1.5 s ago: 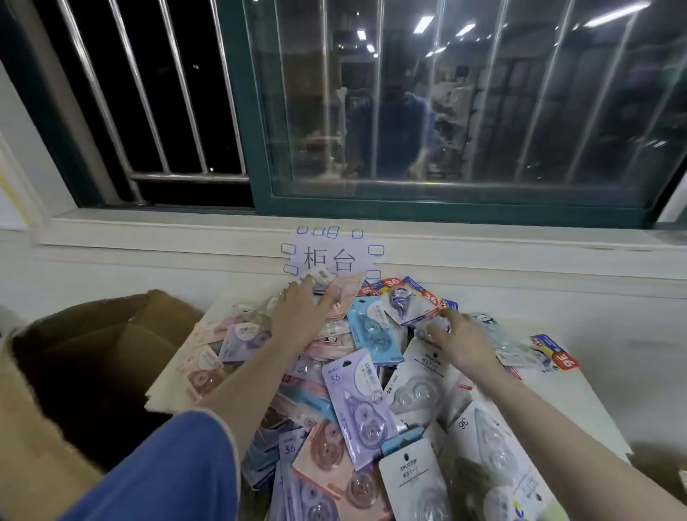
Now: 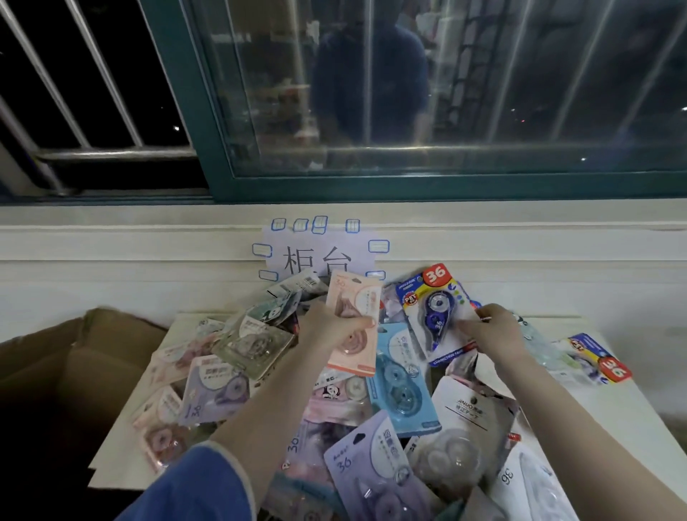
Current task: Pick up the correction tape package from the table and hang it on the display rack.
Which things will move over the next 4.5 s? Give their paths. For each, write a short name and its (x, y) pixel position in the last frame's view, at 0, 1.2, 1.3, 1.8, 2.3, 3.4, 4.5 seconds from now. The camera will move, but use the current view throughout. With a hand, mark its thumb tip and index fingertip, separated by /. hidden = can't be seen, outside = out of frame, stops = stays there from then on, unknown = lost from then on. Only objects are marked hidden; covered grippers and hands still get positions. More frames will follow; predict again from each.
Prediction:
dark blue correction tape pack with red 36 label: (437, 314) (446, 310) (449, 308) (509, 304) outside hidden hidden
peach correction tape pack: (352, 322) (394, 353) (397, 350) (373, 307) outside hidden hidden
light blue correction tape pack: (401, 379) (401, 379) (401, 379) (425, 378) outside hidden hidden
left hand: (374, 324)/(350, 315) (410, 345)/(392, 344) (410, 342)/(398, 344) (388, 297)/(370, 287) outside unknown
right hand: (456, 323)/(466, 315) (459, 330)/(463, 317) (464, 329)/(468, 314) (557, 318)/(554, 304) outside unknown

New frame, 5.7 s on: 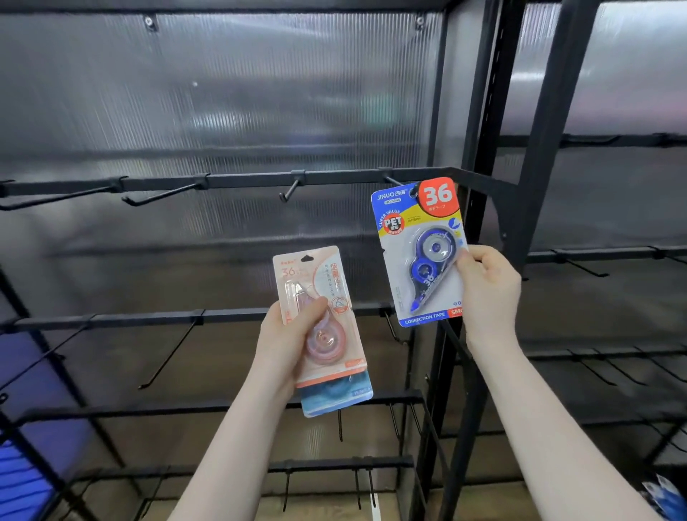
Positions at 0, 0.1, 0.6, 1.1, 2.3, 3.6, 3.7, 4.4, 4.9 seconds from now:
dark blue correction tape pack with red 36 label: (422, 252) (419, 243) (374, 224) stops
peach correction tape pack: (319, 315) (318, 316) (321, 317) (348, 320) (412, 237) hidden hidden (425, 237) hidden
light blue correction tape pack: (336, 392) (336, 394) (329, 396) (339, 402) (305, 338) (420, 240) (423, 243) (398, 228) (398, 231)
left hand: (325, 300)/(323, 297) (323, 302)/(324, 299) (334, 311)/(322, 301) (358, 317)/(343, 307) (295, 289)/(302, 296) (403, 186)/(411, 194) (405, 189)/(409, 202) (373, 207)/(363, 206) (243, 379)/(219, 350)
right hand: (464, 250)/(454, 258) (457, 243)/(447, 253) (440, 237)/(442, 229) (372, 268)/(375, 271) (430, 180)/(428, 187) (472, 327)/(469, 303) (472, 327)/(469, 302) (469, 334)/(465, 310) (352, 380)/(358, 337)

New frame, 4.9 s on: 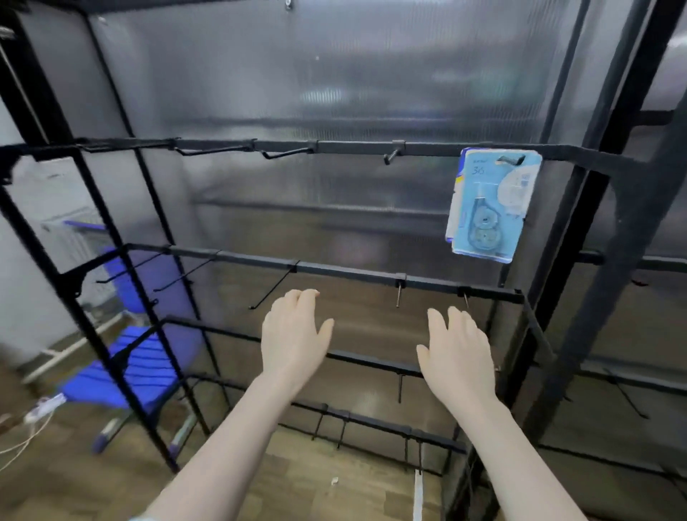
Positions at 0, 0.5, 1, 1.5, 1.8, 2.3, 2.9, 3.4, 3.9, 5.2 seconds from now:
left hand: (329, 313)/(313, 287) outside outside outside outside unknown
right hand: (422, 338)/(434, 301) (26, 403)/(44, 360) outside outside outside outside outside outside outside outside

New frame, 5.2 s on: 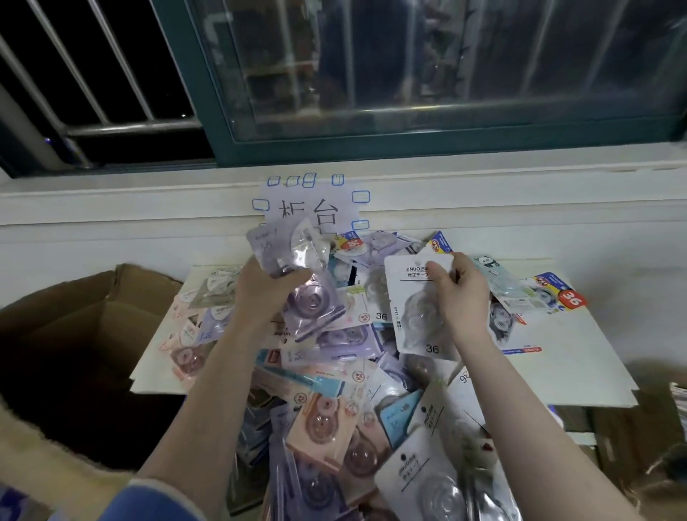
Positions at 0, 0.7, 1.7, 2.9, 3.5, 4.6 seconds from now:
white correction tape pack: (423, 306) outside hidden hidden hidden hidden
purple correction tape pack: (298, 278) outside hidden hidden hidden hidden
white correction tape pack: (304, 247) outside hidden hidden hidden hidden
left hand: (310, 274)/(295, 262) outside/(470, 464) unknown
right hand: (431, 265)/(452, 281) outside unknown

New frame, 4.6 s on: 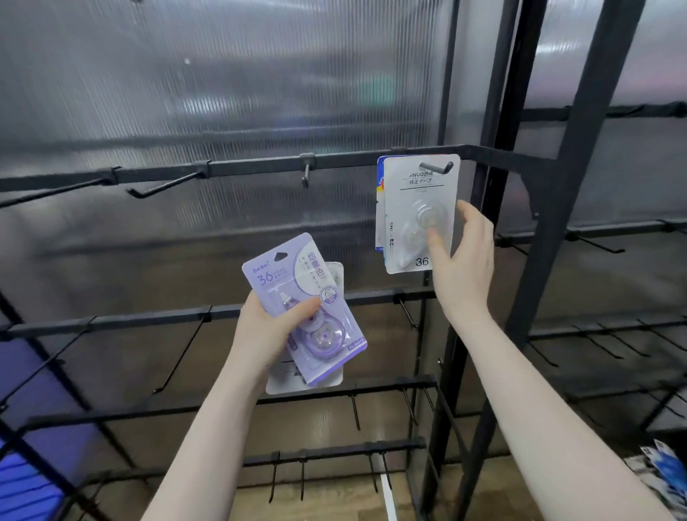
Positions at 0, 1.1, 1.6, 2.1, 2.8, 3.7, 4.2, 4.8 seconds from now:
purple correction tape pack: (305, 308) (243, 282) (280, 253) (315, 247) (317, 249) (296, 220) (293, 214) (293, 214)
white correction tape pack: (304, 360) (185, 361) (177, 356) (165, 354) (205, 347) (241, 339) (285, 338) (269, 310)
left hand: (323, 301)/(312, 283) (173, 319)/(177, 317) (152, 307)/(160, 320) (145, 303)/(149, 318) (184, 299)/(187, 313) (226, 297)/(236, 301) (256, 311)/(261, 319) (258, 253)/(252, 245)
right hand: (432, 227)/(456, 203) (282, 216)/(272, 220) (315, 176)/(318, 207) (343, 169)/(343, 196) (338, 174)/(344, 193) (323, 240)/(315, 242) (342, 292)/(331, 299) (396, 303)/(391, 304)

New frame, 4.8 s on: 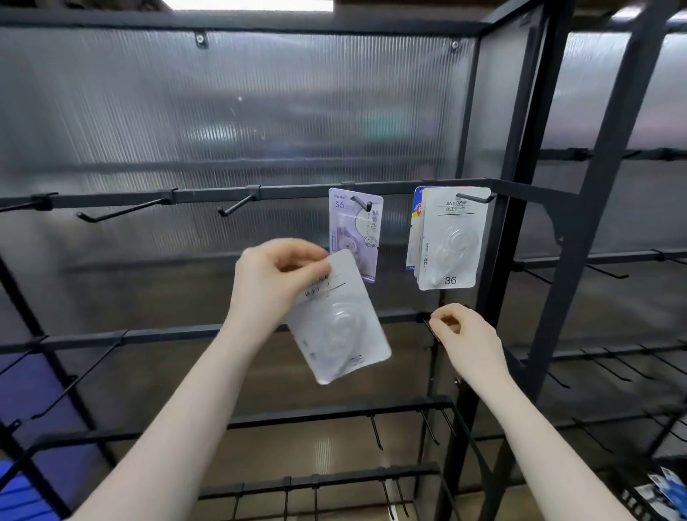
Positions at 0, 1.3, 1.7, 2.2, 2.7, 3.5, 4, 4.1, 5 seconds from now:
white correction tape pack: (336, 318) (359, 234) (359, 241) hidden hidden hidden hidden hidden hidden
left hand: (326, 267)/(327, 259) (345, 197)/(345, 182) (314, 345)/(297, 302) outside unknown
right hand: (435, 318)/(430, 318) (435, 343)/(435, 327) (412, 370)/(417, 342) outside/(74, 509) unknown

